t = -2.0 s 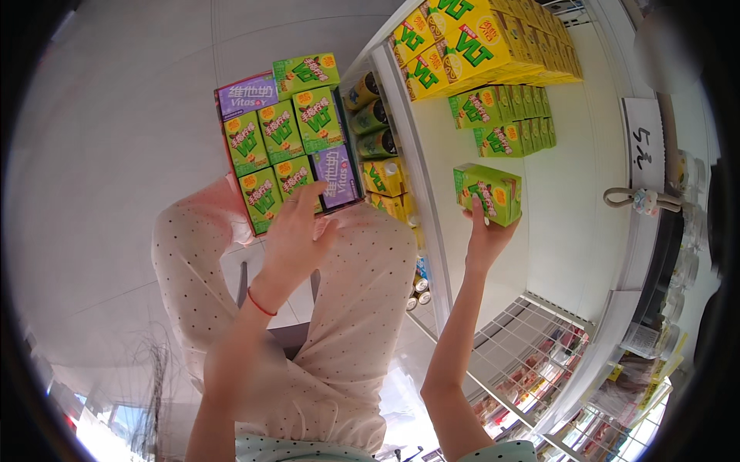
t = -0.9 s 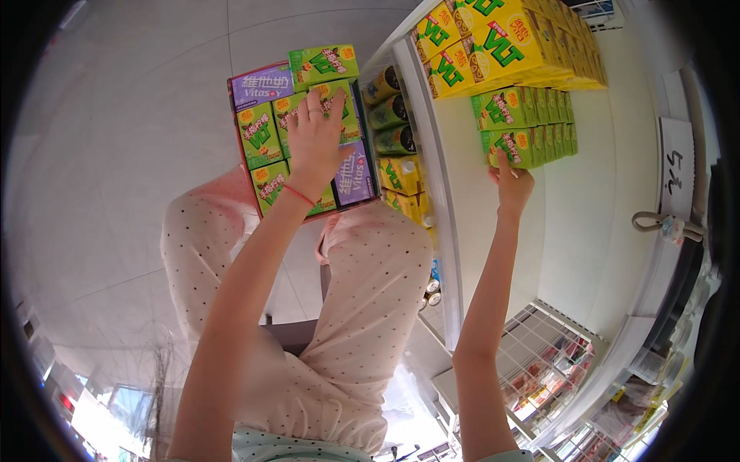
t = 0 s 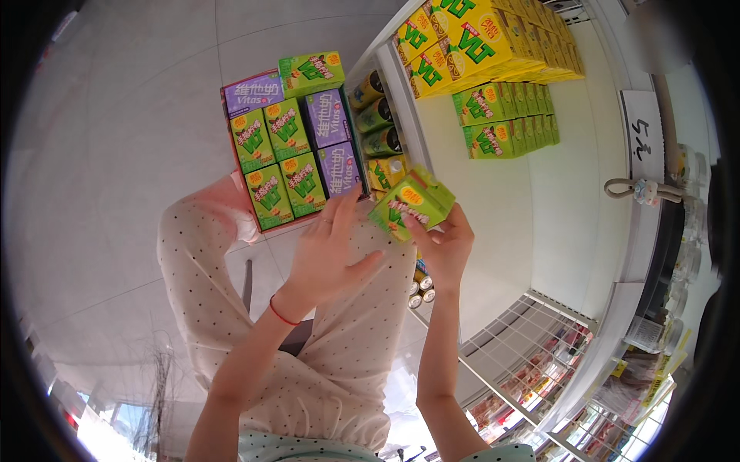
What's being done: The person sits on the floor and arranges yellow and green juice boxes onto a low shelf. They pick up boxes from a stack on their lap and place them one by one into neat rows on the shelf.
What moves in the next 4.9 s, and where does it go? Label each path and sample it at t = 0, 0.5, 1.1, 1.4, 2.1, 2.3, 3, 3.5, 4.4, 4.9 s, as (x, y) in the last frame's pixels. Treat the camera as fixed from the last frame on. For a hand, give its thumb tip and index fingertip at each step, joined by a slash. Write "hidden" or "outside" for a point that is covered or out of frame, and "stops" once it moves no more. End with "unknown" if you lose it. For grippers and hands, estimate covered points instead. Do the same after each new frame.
green VLT juice carton: (412, 204) (466, 123) (463, 105) stops
green VLT juice carton: (311, 72) (311, 72) (316, 70) (312, 74) (430, 202) (481, 177) (477, 148) stops
left hand: (371, 250)/(355, 188) (296, 205)/(287, 166) (300, 103)/(299, 54) (302, 96)/(286, 63) (368, 245)/(360, 199) (318, 206)/(300, 165) (274, 164)/(239, 134) (278, 164)/(240, 135) (316, 223)/(264, 172) (308, 228)/(270, 177)
right hand: (411, 213)/(429, 194) (459, 134)/(476, 131) (454, 117)/(464, 134) (452, 127)/(456, 142) (436, 219)/(447, 209) (475, 194)/(490, 186) (464, 148)/(471, 164) (442, 163)/(451, 186) (281, 146)/(315, 149) (283, 143)/(316, 140)

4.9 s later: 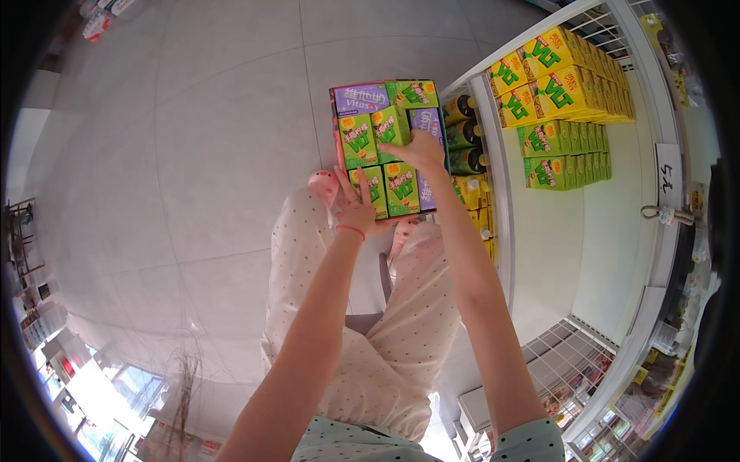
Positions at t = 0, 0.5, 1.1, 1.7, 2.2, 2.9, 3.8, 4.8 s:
green VLT juice carton: (390, 132) (510, 157) (526, 140) stops
green VLT juice carton: (401, 187) (401, 187) (401, 187) (401, 187) (402, 192) (533, 177) stops
green VLT juice carton: (369, 191) (369, 191) (369, 191) (369, 191) (369, 191) (369, 191) (369, 189) (625, 162)
left hand: (387, 229)/(356, 177) (384, 233)/(351, 176) (387, 229)/(347, 174) (384, 223)/(361, 189) (389, 229)/(359, 176) (390, 220)/(358, 179) (391, 223)/(358, 171) (353, 172)/(357, 128)
right hand: (380, 149)/(407, 150) (494, 163)/(493, 162) (508, 149)/(520, 164) (403, 172)/(401, 148) (402, 196)/(402, 171) (535, 183)/(558, 172) (360, 181)/(383, 184) (629, 169)/(630, 172)

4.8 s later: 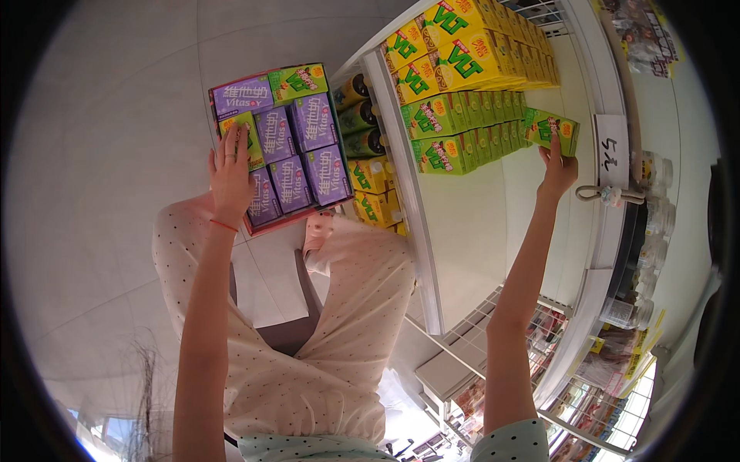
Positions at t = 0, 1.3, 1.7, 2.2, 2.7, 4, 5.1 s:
green VLT juice carton: (550, 131) (540, 104) stops
green VLT juice carton: (243, 139) (243, 139) (245, 142) (269, 163) (531, 182) (540, 138) (540, 138)
green VLT juice carton: (298, 82) (298, 82) (298, 82) (298, 82) (298, 82) (298, 82) (318, 276)
left hand: (246, 176)/(244, 127) (248, 165)/(231, 121) (254, 199)/(235, 196) (250, 194)/(244, 194) (245, 191)/(240, 193) (255, 191)/(245, 195) (305, 247)/(285, 227)
right hand: (555, 137)/(556, 140) (469, 169)/(467, 155) (239, 156)/(263, 154) (271, 158)/(285, 158) (520, 191)/(535, 179) (302, 106)/(305, 65) (332, 284)/(315, 252)

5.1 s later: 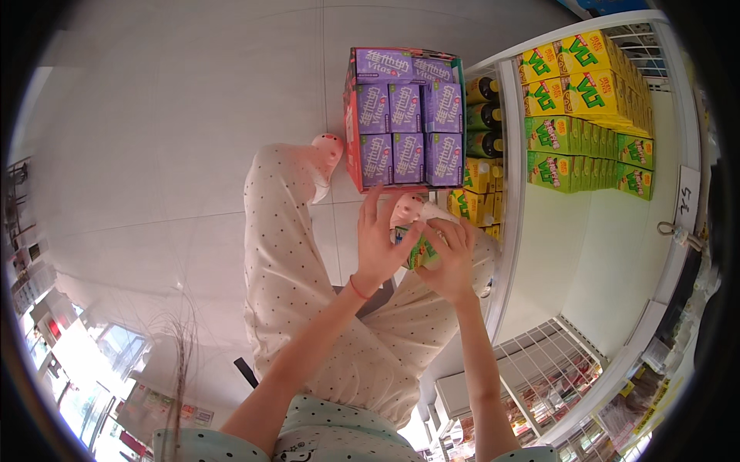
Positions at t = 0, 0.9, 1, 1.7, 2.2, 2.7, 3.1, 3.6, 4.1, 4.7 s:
green VLT juice carton: (419, 247) (502, 279) (500, 278) (571, 254) (613, 237) (632, 156) (630, 147) stops
left hand: (412, 217)/(397, 194) (348, 271)/(366, 250) (318, 261)/(333, 248) (172, 242)/(172, 242) (177, 237)/(180, 252) (404, 182)/(383, 135) (407, 190)/(380, 139) (393, 200)/(377, 144) stops
right hand: (423, 261)/(421, 225) (516, 284)/(510, 265) (520, 283)/(515, 264) (583, 272)/(583, 256) (620, 251)/(620, 244) (637, 160)/(634, 166) (629, 149)/(633, 171) (625, 165)/(621, 181) (619, 152)/(618, 167) (473, 146)/(488, 140)

